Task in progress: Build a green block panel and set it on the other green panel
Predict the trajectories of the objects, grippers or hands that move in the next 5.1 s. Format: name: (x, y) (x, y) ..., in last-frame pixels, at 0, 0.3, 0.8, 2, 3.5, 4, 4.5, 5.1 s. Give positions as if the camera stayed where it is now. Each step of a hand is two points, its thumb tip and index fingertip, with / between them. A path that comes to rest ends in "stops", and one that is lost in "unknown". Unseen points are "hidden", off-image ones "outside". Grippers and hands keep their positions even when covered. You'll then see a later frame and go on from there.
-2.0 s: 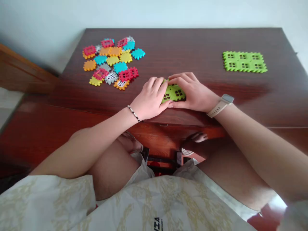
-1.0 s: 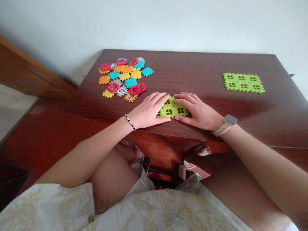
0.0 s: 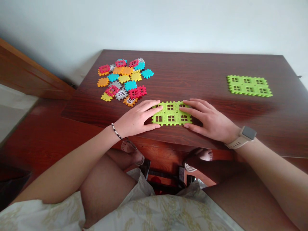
left hand: (159, 125)/(165, 109) (159, 125)/(166, 109) (159, 126)/(166, 109) (160, 125)/(166, 114) (202, 139)/(220, 129) (198, 138)/(216, 127) (192, 135)/(203, 117) (170, 108)/(169, 99)
right hand: (185, 126)/(178, 109) (184, 126)/(177, 106) (183, 128)/(176, 108) (183, 127)/(176, 109) (157, 122)/(164, 102) unknown

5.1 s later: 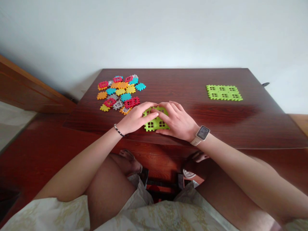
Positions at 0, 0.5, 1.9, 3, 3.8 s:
green block panel with windows: (158, 119) (156, 118) (165, 108) (201, 87) (229, 83)
left hand: (158, 114)/(159, 107) (154, 117)/(153, 111) (154, 108)/(148, 114) (178, 96)/(178, 93) (207, 89)/(209, 85)
right hand: (156, 129)/(152, 111) (158, 126)/(149, 110) (171, 107)/(176, 104) (207, 94)/(213, 80) (237, 89)/(242, 82)

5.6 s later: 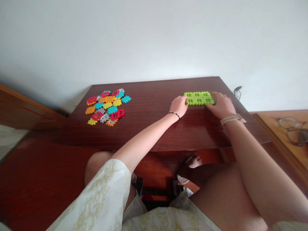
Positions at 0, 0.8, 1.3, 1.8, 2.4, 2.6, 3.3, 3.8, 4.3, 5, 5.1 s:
left hand: (185, 104)/(188, 101) (155, 125)/(158, 118) (152, 127)/(155, 120) stops

